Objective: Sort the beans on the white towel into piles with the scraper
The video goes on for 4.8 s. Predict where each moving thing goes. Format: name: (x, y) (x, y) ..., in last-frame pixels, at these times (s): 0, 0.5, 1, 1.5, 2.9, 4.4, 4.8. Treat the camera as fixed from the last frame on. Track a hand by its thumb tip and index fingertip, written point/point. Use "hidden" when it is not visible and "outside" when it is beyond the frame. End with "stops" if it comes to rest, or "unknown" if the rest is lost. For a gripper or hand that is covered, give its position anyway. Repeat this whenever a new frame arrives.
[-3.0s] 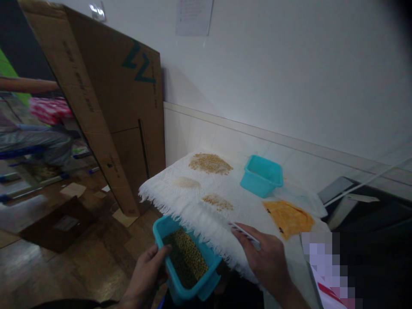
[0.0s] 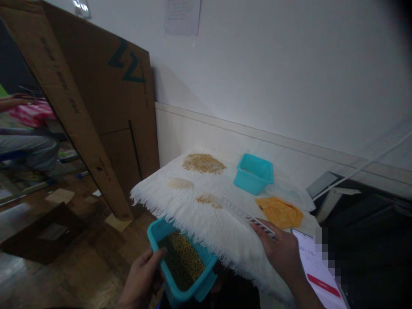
white slotted plastic scraper: (245, 221) (245, 223) (237, 223) (232, 221) (249, 224) (239, 224) (237, 226)
left hand: (170, 247)/(165, 263) (171, 249)/(165, 262) (171, 249)/(165, 262) (171, 248)/(165, 263) (175, 251)/(170, 268) stops
right hand: (255, 225)/(249, 223) (256, 227)/(249, 226) (249, 225)/(242, 223) (243, 225)/(236, 222) (257, 227)/(250, 224) (252, 228)/(246, 227) (248, 230)/(241, 228)

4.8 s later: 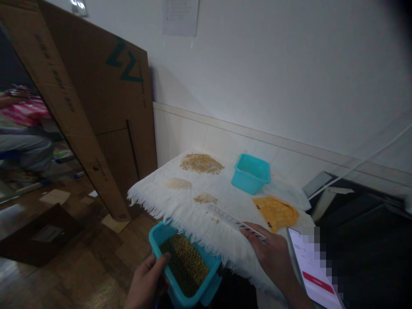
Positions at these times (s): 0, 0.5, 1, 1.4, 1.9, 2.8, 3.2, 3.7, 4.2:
teal plastic tub with beans: (185, 264) (187, 267) (184, 265) (183, 264) (177, 258) (176, 257) (176, 257) (175, 256) (172, 255)
white slotted plastic scraper: (234, 226) (249, 244) (228, 251) (206, 252) (210, 206) (216, 218) (215, 217) (210, 221) (216, 210)
small pile of soybeans: (206, 200) (205, 201) (205, 201) (205, 201) (195, 200) (192, 206) (191, 206) (196, 204) (198, 200)
right hand: (245, 229)/(239, 228) (255, 253)/(251, 247) (235, 265)/(228, 257) (216, 265)/(208, 256) (218, 208)/(216, 206) (225, 220)/(221, 218) (224, 221)/(221, 219) (219, 225)/(212, 222) (225, 214)/(221, 211)

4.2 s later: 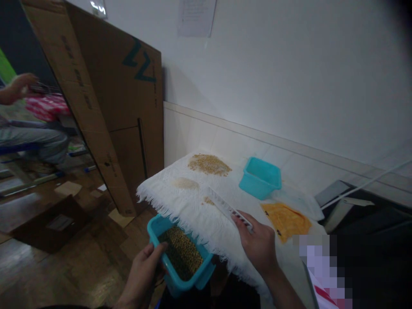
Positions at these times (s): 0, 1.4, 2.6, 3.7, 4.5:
white slotted plastic scraper: (227, 213) (217, 223) (232, 210) (222, 218) (216, 217)
small pile of soybeans: (209, 202) (211, 203) (208, 203) (204, 208) (200, 212)
right hand: (236, 217)/(231, 214) (226, 229)/(220, 226) (241, 214)/(239, 211) (232, 221)/(228, 218) (225, 219)/(219, 216)

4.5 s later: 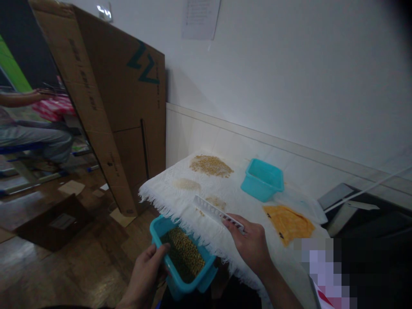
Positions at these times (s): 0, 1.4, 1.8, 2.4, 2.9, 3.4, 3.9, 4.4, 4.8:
white slotted plastic scraper: (218, 218) (231, 215) (230, 218) (229, 218) (228, 220) (226, 221) (224, 221) stops
small pile of soybeans: (202, 213) (212, 209) (213, 212) (212, 213) (210, 215) (209, 217) (208, 218) stops
right hand: (227, 220)/(221, 217) (241, 218)/(237, 215) (239, 220)/(234, 217) (237, 220)/(233, 217) (238, 223)/(233, 221) (236, 225)/(230, 222) (234, 224)/(229, 222) (233, 224)/(228, 221) (230, 226)/(226, 224)

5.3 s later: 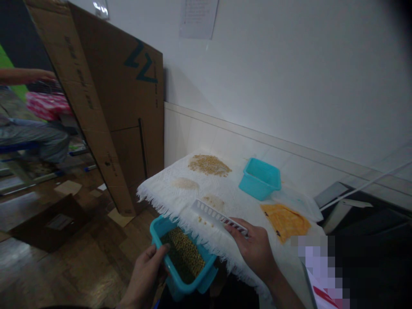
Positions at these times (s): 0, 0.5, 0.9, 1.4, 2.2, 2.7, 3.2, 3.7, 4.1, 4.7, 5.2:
white slotted plastic scraper: (218, 221) (222, 215) (225, 211) (234, 227) (235, 250) (225, 243) (228, 220) (222, 204) (220, 205) (217, 207) (212, 207)
small pile of soybeans: (204, 221) (204, 221) (204, 221) (203, 221) (200, 219) (198, 220) (203, 211) (208, 203) (202, 202) (197, 206) (195, 208)
right hand: (229, 223)/(224, 221) (231, 214)/(230, 217) (234, 210)/(234, 214) (245, 232)/(240, 230) (242, 267)/(237, 259) (235, 257)/(227, 249) (235, 227)/(232, 222) (229, 206)/(226, 205) (228, 208)/(224, 206) (226, 211)/(222, 212) (220, 210)/(216, 209)

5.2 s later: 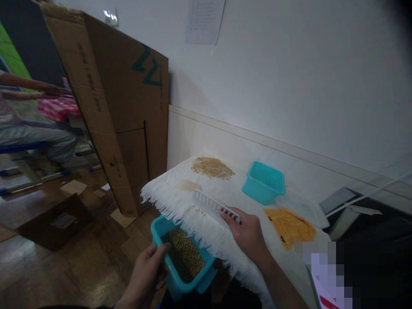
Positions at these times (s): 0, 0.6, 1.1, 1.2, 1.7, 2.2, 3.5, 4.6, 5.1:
white slotted plastic scraper: (216, 210) (213, 213) (209, 221) (209, 222) (233, 215) (244, 214) (236, 225) (224, 242) (227, 223)
small pile of soybeans: (199, 211) (197, 213) (192, 220) (191, 220) hidden hidden hidden hidden hidden
right hand: (224, 214)/(220, 212) (222, 216)/(218, 214) (219, 225)/(213, 222) (218, 226)/(213, 223) (241, 220)/(238, 217) (253, 220)/(252, 221) (246, 229)/(243, 231) (236, 251)/(227, 246) (236, 224)/(236, 229)

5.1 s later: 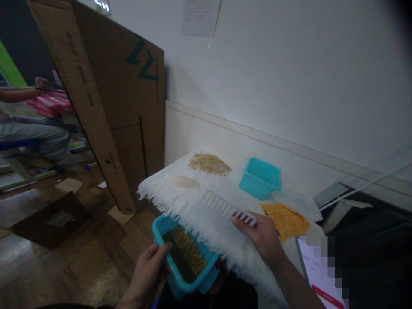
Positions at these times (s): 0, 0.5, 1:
white slotted plastic scraper: (224, 218) (221, 197) (232, 181)
right hand: (233, 219)/(233, 224) (228, 193)/(229, 193) (238, 180)/(238, 182)

